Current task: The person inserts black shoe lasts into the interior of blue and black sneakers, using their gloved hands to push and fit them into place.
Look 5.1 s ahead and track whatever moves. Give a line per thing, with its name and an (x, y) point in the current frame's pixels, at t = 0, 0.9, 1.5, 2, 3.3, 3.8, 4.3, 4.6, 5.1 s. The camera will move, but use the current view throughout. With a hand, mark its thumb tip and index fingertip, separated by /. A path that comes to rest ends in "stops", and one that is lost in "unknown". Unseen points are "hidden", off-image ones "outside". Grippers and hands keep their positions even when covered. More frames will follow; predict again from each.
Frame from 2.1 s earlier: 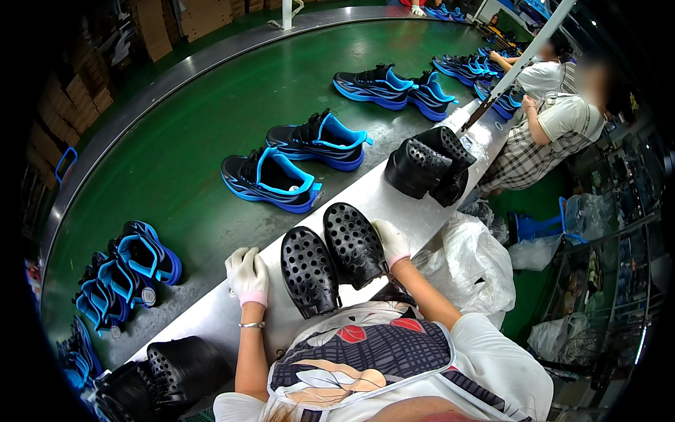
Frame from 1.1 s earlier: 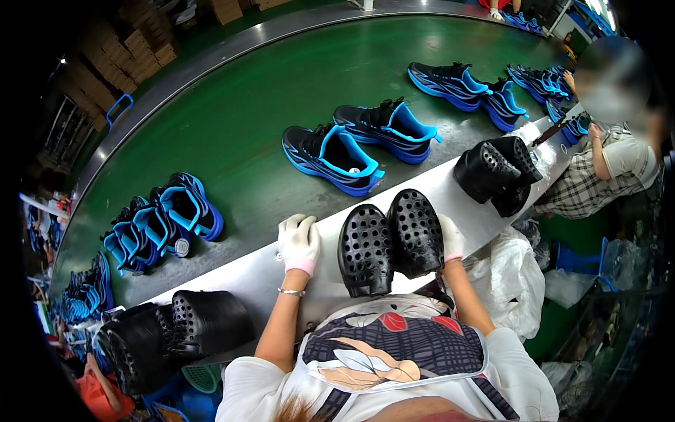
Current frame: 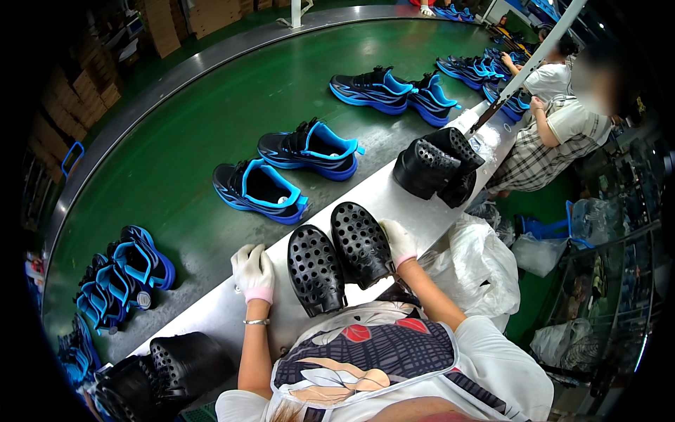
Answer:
blue and black sneaker: (258, 191) (258, 191) (258, 191) (258, 191) (258, 191) (258, 191) (246, 213) (256, 197) (253, 196)

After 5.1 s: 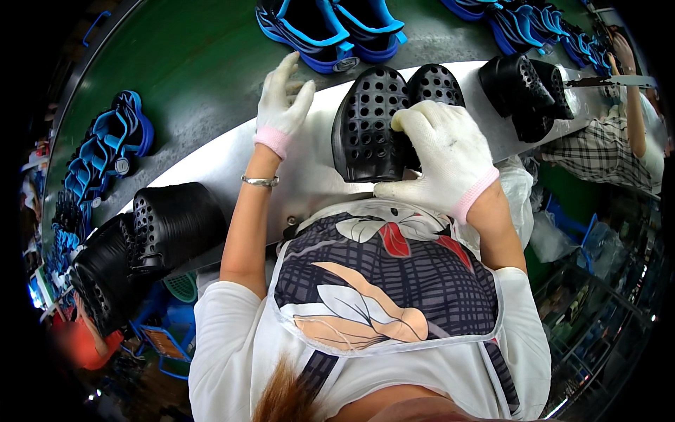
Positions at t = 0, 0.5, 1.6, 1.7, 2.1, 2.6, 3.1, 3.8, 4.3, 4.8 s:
blue and black sneaker: (306, 30) (306, 30) (287, 32) (285, 32) (282, 36) (275, 35) (226, 26) (214, 56) (208, 61) (208, 61)
blue and black sneaker: (369, 25) (369, 25) (369, 25) (369, 25) (369, 25) (369, 25) (369, 25) (369, 25) (317, 30) (328, 27)
black perforated shoe last: (374, 123) (322, 131) (320, 29) (314, 29) hidden hidden hidden hidden hidden hidden
left hand: (310, 84)/(294, 53) (271, 67)/(336, 54) (340, 78)/(328, 52) (343, 77)/(330, 53) (344, 83)/(337, 78) (342, 73)/(327, 77) (286, 23)/(269, 43) (295, 58)/(299, 42) (362, 65)/(345, 63) (360, 69)/(346, 66)
right hand: (387, 180)/(404, 128) (367, 206)/(366, 121) (336, 28)/(369, 18) (331, 25)/(363, 16) (301, 38)/(314, 37) (293, 38)/(306, 33) (470, 113)/(467, 96) (468, 164)/(471, 129) (459, 164)/(470, 130) (447, 170)/(465, 137)

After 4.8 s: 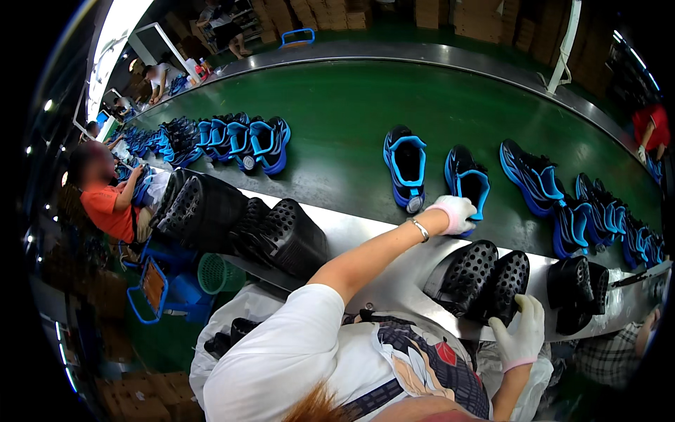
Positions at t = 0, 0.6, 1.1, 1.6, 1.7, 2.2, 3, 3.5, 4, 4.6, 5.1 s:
blue and black sneaker: (405, 167) (405, 167) (405, 167) (405, 167) (405, 167) (405, 167) (405, 167) (405, 167) (385, 148) (374, 131) (369, 139)
blue and black sneaker: (467, 185) (454, 174) (454, 174) (454, 174) (451, 175) (448, 175) (444, 173) (421, 170) (409, 166) (403, 144) (395, 147)
black perforated shoe last: (508, 285) (517, 268) (455, 217) (461, 205) (465, 202) (452, 179) hidden hidden hidden hidden hidden
left hand: (472, 227)/(463, 220) (468, 223)/(476, 204) (451, 220)/(466, 215) (455, 216)/(458, 209) (455, 225)/(454, 203) (464, 220)/(456, 215) (455, 224)/(446, 216) (429, 205)/(417, 202) (412, 203)/(399, 169) (408, 171)/(397, 151) (457, 174)/(454, 150)
right hand: (495, 323)/(519, 302) (497, 318)/(530, 288) (463, 264)/(484, 246) (472, 231)/(493, 235) (479, 218)/(498, 229) (452, 181)/(466, 190) (440, 185)/(448, 189) (546, 267)/(548, 259) (515, 307)/(517, 299) (515, 309)/(519, 298) (516, 304)/(518, 298)

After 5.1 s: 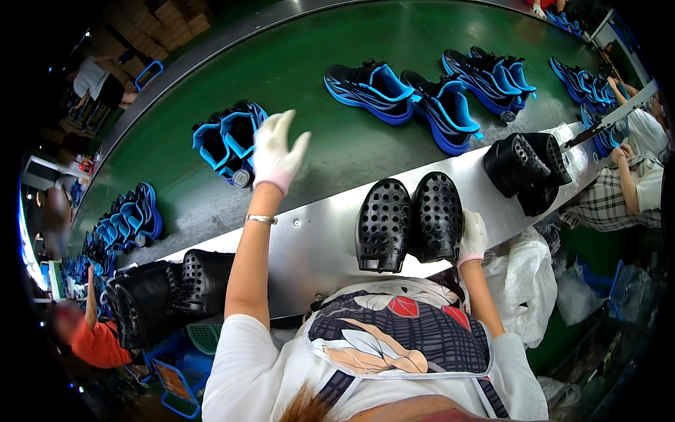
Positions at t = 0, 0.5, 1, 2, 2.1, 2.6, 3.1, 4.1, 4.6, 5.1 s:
blue and black sneaker: (370, 93) (359, 91) (388, 115) (354, 124) (354, 127) (331, 142) (331, 142) (331, 142) (331, 142) (324, 137)
blue and black sneaker: (444, 112) (444, 112) (443, 107) (388, 107) (386, 107) (365, 125) stops
black perforated shoe last: (384, 224) (384, 224) (384, 224) (384, 224) (384, 224) (384, 224) (393, 219) (353, 204) (350, 179) (367, 158)
left hand: (306, 136)/(291, 114) (403, 108)/(389, 90) (433, 148)/(437, 125) (372, 149)/(376, 118) (372, 150)/(376, 119) (330, 173)/(323, 153) (340, 194)/(341, 182) (321, 182)/(348, 164) (321, 166)/(329, 149) (356, 179)/(351, 161)
right hand: (458, 218)/(457, 211) (452, 220)/(453, 214) (451, 220)/(451, 215) (453, 216)/(453, 212) (454, 216)/(454, 212) (473, 224)/(477, 206) (403, 264)/(415, 227) (370, 258)/(381, 202) (369, 214)/(391, 199) (373, 162)/(399, 154)

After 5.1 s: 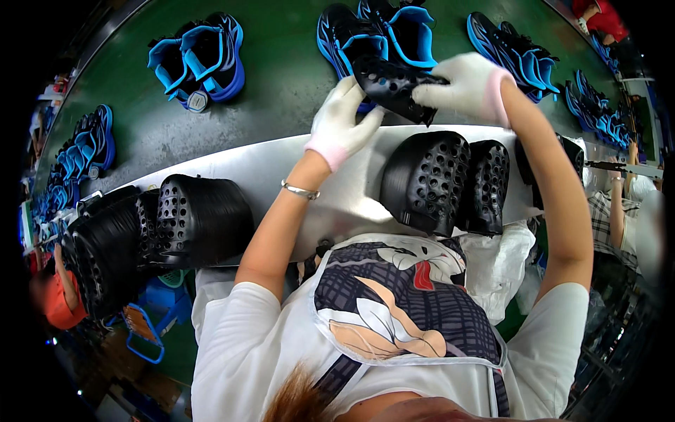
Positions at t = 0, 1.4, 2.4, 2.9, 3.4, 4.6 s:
blue and black sneaker: (351, 51) (340, 55) (320, 52) (282, 63) stops
blue and black sneaker: (406, 37) (406, 37) (406, 37) (406, 37) (406, 37) (361, 39)
black perforated shoe last: (488, 186) hidden (505, 195) (526, 205) (441, 162) (483, 142)
left hand: (380, 111)/(377, 87) (382, 102)/(362, 109) (362, 91)/(352, 68) (400, 111)/(401, 91) (443, 126)/(460, 110) (399, 103)/(384, 59)
right hand: (417, 99)/(441, 97) (353, 57)/(354, 54) (491, 236)/(514, 199) (505, 249)/(531, 211) (454, 240)/(480, 183) (482, 188)/(497, 178)

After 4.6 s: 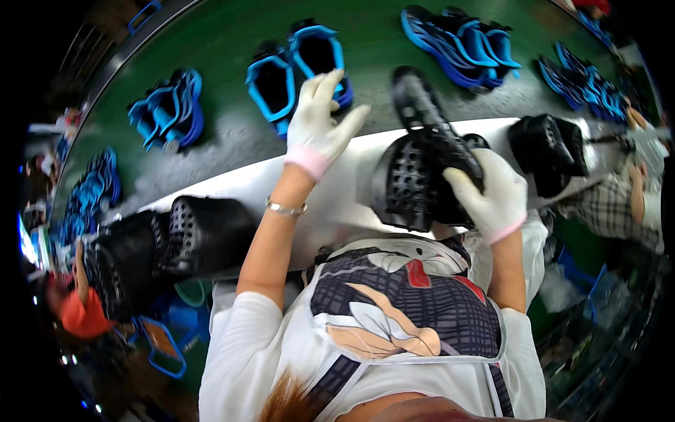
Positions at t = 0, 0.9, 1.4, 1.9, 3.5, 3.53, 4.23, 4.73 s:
blue and black sneaker: (320, 61) (344, 71) (346, 73) (341, 79) (315, 92) (313, 91) (304, 96) (301, 97)
black perforated shoe last: (435, 127) (402, 95) (359, 75) hidden hidden hidden hidden hidden
left hand: (360, 110)/(341, 74) (385, 115)/(375, 105) (388, 116)/(377, 111) (385, 129)/(368, 129) (328, 112)/(320, 98) (319, 110)/(311, 97) (295, 87)/(274, 67) (292, 94)/(268, 67)
right hand: (444, 171)/(463, 161) (422, 117)/(447, 114) (360, 77)/(389, 72) (330, 74)/(345, 84) (458, 97)/(449, 103) (461, 96)/(451, 102) (472, 114)/(460, 112) (464, 128)/(459, 126)

